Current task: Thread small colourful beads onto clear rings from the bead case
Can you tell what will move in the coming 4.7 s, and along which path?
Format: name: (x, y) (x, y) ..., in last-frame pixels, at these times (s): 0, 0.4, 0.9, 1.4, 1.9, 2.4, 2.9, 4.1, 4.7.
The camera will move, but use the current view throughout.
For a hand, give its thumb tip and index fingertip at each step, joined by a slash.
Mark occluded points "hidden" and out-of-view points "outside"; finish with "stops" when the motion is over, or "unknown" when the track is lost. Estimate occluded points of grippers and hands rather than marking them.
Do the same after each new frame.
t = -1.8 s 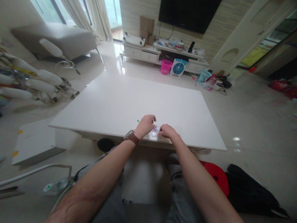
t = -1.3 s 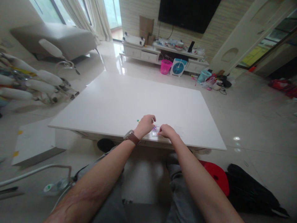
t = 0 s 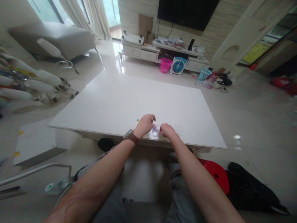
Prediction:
left hand: (152, 124)/(155, 122) (152, 124)/(155, 122) (152, 125)/(155, 122) (152, 124)/(155, 122) (152, 125)/(156, 123) (158, 120)/(157, 117) (157, 120)/(156, 115) (158, 117)/(157, 117) (156, 118)/(158, 118)
right hand: (161, 134)/(161, 131) (161, 134)/(161, 132) (161, 135)/(160, 134) (160, 135)/(160, 134) (160, 135)/(160, 133) (159, 117)/(158, 118) (155, 119)/(156, 118) stops

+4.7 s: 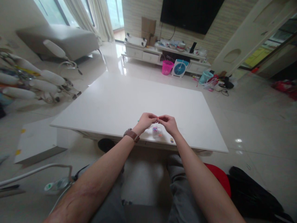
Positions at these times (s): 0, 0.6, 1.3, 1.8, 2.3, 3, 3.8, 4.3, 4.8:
right hand: (156, 120)/(157, 120) (156, 120)/(158, 120) (157, 119)/(159, 120) (158, 119)/(158, 120) (158, 119)/(158, 120) (158, 118)/(159, 120) (159, 118)/(160, 119) (159, 118)/(160, 120) (161, 133)/(161, 134)

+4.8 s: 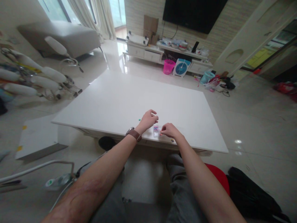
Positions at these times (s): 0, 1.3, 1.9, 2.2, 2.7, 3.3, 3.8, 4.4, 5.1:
clear plastic bead case: (158, 131) (158, 131) (157, 130) (157, 128) (152, 127) stops
left hand: (157, 119)/(157, 115) (159, 122)/(161, 121) (185, 147)/(185, 146) (189, 149)/(184, 148) (187, 151)/(180, 151) (177, 149)/(169, 150) (178, 149)/(170, 152) (196, 201)/(198, 173) (194, 203)/(201, 175)
right hand: (162, 132)/(162, 133) (163, 132)/(162, 133) (159, 136)/(155, 124) (158, 135)/(158, 124) (151, 133)/(153, 122) (143, 127)/(142, 128) (142, 127)/(139, 127) (144, 125)/(141, 125) (144, 126)/(141, 125)

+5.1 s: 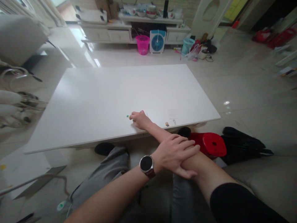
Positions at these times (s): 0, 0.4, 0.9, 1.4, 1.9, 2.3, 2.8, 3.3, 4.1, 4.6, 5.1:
left hand: (198, 179)/(200, 150) (190, 174)/(202, 152) (187, 175)/(204, 153) (188, 175)/(206, 155) (186, 176)/(207, 153) (189, 176)/(203, 156) (195, 167)/(205, 156) (198, 162)/(213, 164) (196, 169)/(211, 165) (197, 169)/(208, 166) (196, 171)/(210, 163)
right hand: (134, 120)/(131, 121) (134, 120)/(130, 121) (134, 122)/(131, 122) (131, 123)/(128, 124) (132, 124)/(129, 125) (131, 125)/(128, 126) (132, 119)/(128, 120) (150, 117)/(145, 116) (151, 118)/(148, 116) (150, 117)/(151, 116) (150, 118)/(151, 116)

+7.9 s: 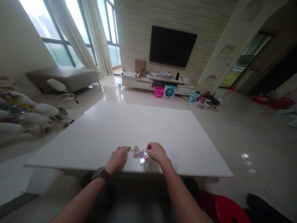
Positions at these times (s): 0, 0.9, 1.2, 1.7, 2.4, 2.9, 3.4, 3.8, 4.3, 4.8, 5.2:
left hand: (126, 154)/(131, 148) (131, 155)/(135, 151) (131, 155)/(133, 158) (140, 142)/(138, 141) (146, 138)/(144, 139) (143, 137)/(141, 138) (145, 139)/(142, 139) (144, 139)/(141, 138) (145, 140)/(142, 139) (145, 139)/(142, 139) (146, 143)/(143, 139)
right hand: (148, 150)/(147, 151) (153, 152)/(151, 152) (151, 152)/(150, 152) (143, 151)/(143, 148) (145, 144)/(144, 144) (143, 142)/(143, 141) (143, 143)/(143, 143) (151, 152)/(149, 152) (151, 157)/(149, 157) (151, 156)/(149, 157) (151, 146)/(149, 146)

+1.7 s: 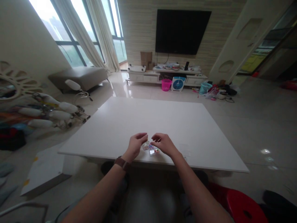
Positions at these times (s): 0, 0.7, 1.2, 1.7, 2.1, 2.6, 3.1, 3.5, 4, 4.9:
left hand: (149, 135)/(147, 134) (154, 131)/(152, 133) (152, 130)/(150, 132) (153, 132)/(151, 133) (153, 132)/(150, 132) (154, 133)/(151, 132) (154, 133)/(151, 133) (155, 136)/(152, 133) (154, 139)/(155, 134) (150, 144)/(154, 139)
right hand: (152, 143)/(152, 141) (153, 137)/(153, 137) (152, 135)/(152, 134) (152, 136)/(152, 136) (160, 145)/(158, 145) (160, 149)/(158, 149) (160, 148)/(158, 149) (159, 139)/(157, 139) (154, 135)/(155, 136) (161, 147)/(159, 144)

